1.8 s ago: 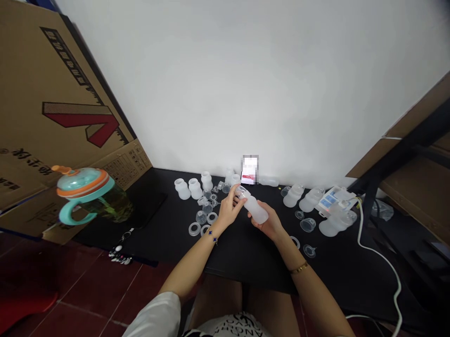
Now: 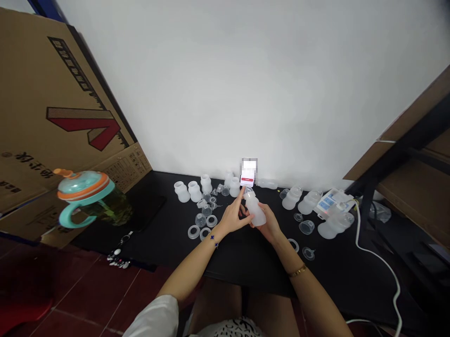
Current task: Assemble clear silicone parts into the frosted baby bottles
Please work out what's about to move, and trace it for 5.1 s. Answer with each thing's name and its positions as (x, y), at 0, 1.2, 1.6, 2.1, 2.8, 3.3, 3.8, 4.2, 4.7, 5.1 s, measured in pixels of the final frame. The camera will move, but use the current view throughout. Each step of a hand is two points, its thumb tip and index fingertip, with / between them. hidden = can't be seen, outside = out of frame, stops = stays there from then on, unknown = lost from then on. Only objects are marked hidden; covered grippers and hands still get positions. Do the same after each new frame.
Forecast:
frosted baby bottle with clear cap: (255, 208) (259, 207) (273, 203) (279, 202) (282, 205) (286, 203) (289, 203) (289, 204) (290, 203) (292, 201)
left hand: (253, 217)/(244, 188) (251, 211)/(256, 204) (257, 222)/(262, 218) (257, 223)/(261, 220) (257, 223)/(260, 220) (257, 224)/(260, 221) (257, 224)/(260, 221) (257, 224)/(260, 221) (256, 220)/(258, 218) (237, 198)/(238, 191)
right hand: (258, 202)/(247, 206) (259, 201)/(253, 203) (269, 197)/(271, 197) (274, 197)/(283, 187) (279, 197)/(286, 189) (283, 197)/(290, 189) (288, 198)/(293, 189) (287, 197)/(292, 189) (287, 194)/(291, 191) (285, 197)/(287, 195)

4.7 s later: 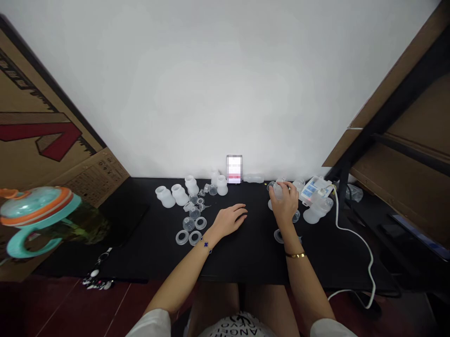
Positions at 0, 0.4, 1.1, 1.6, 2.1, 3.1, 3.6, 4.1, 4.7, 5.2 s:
clear silicone nipple: hidden hidden hidden hidden (206, 192) (239, 204) (240, 203) (240, 201) stops
translucent screw collar ring: hidden hidden hidden hidden hidden (200, 195) hidden hidden (214, 196) (224, 198)
left hand: (245, 216)/(248, 213) (225, 196)/(225, 189) (208, 201)/(208, 190) (204, 203)/(207, 198) (207, 198)/(209, 198) (241, 207)/(242, 208) (208, 197)/(208, 190) (204, 200)/(208, 194) (216, 198)/(216, 193) (227, 201)/(228, 191)
right hand: (273, 187)/(277, 183) (271, 190)/(272, 187) (259, 195)/(257, 193) (256, 195)/(253, 195) (254, 196)/(252, 196) (245, 205)/(242, 204) (245, 203)/(243, 204) (244, 204)/(242, 203) (244, 204)/(242, 200) (245, 202)/(242, 199)

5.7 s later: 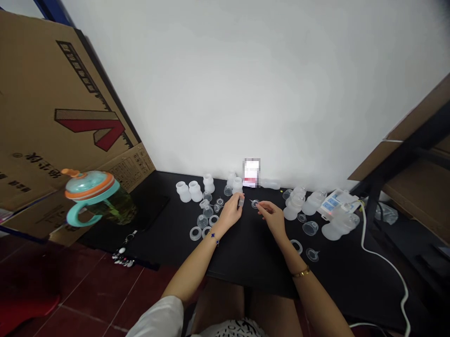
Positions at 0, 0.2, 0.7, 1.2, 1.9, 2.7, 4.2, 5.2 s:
translucent screw collar ring: (240, 201) (241, 200) (243, 198) (245, 199) (249, 203) (250, 204) (251, 208) (251, 209)
left hand: (239, 205)/(245, 199) (238, 205)/(244, 195) (247, 203)/(244, 193) (248, 203)/(245, 191) (253, 208)/(249, 196) (253, 208)/(251, 197) (254, 212)/(253, 201) (254, 214)/(255, 202)

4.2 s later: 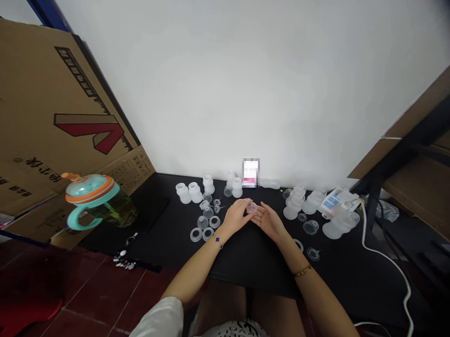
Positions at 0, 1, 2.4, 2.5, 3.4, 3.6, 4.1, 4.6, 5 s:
left hand: (254, 213)/(253, 201) (254, 214)/(255, 202) (255, 215)/(257, 203) (255, 215)/(257, 203) (255, 216)/(257, 204) (255, 216)/(256, 204) (255, 215)/(256, 204) (254, 208)/(250, 215) (247, 201)/(246, 220)
right hand: (260, 203)/(252, 204) (255, 207)/(251, 205) (255, 208)/(255, 205) (256, 208)/(255, 205) (254, 210)/(256, 206) (254, 210)/(256, 206) (254, 209)/(254, 206) (256, 210)/(254, 204) (251, 210)/(250, 208)

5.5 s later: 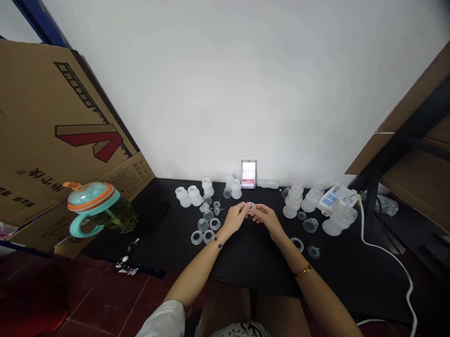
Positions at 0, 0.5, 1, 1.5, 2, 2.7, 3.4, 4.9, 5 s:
left hand: (249, 204)/(248, 215) (249, 205)/(248, 214) (251, 206)/(249, 212) (252, 209)/(250, 209) stops

